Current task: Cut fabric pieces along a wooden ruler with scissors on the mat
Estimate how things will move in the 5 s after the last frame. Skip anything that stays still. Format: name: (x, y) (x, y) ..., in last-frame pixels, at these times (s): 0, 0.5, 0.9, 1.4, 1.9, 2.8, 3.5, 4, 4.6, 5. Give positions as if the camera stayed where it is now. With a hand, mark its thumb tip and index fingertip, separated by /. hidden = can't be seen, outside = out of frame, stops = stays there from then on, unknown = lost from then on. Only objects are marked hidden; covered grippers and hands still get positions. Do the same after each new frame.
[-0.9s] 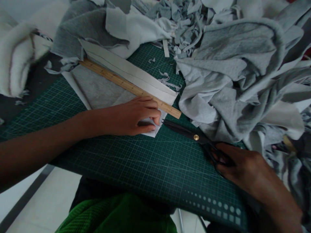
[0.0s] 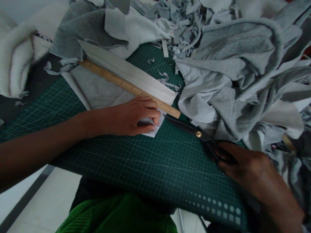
left hand: (155, 127)/(154, 130) (155, 127)/(155, 128) (155, 127)/(159, 127) stops

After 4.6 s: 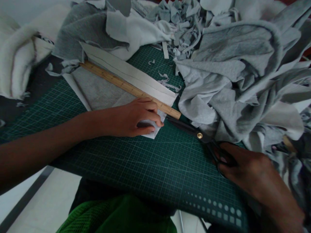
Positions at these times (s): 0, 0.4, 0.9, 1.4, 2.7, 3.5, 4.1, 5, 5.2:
right hand: (223, 159)/(213, 151) (220, 158)/(212, 153) (218, 160)/(213, 159) (217, 160)/(210, 157) (218, 160)/(211, 156) (221, 160)/(213, 155) (222, 161)/(216, 159) (221, 158)/(212, 159) (221, 159)/(212, 158)

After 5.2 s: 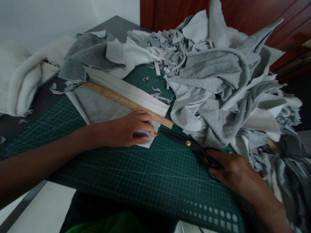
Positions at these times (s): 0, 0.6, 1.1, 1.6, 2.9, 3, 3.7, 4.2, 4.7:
left hand: (150, 139)/(154, 140) (150, 139)/(154, 140) (150, 139)/(154, 140) (150, 139)/(154, 140) (151, 139)/(155, 140) (151, 139)/(155, 140) (149, 141)/(149, 138) (147, 150)/(150, 138) (152, 139)/(149, 140)

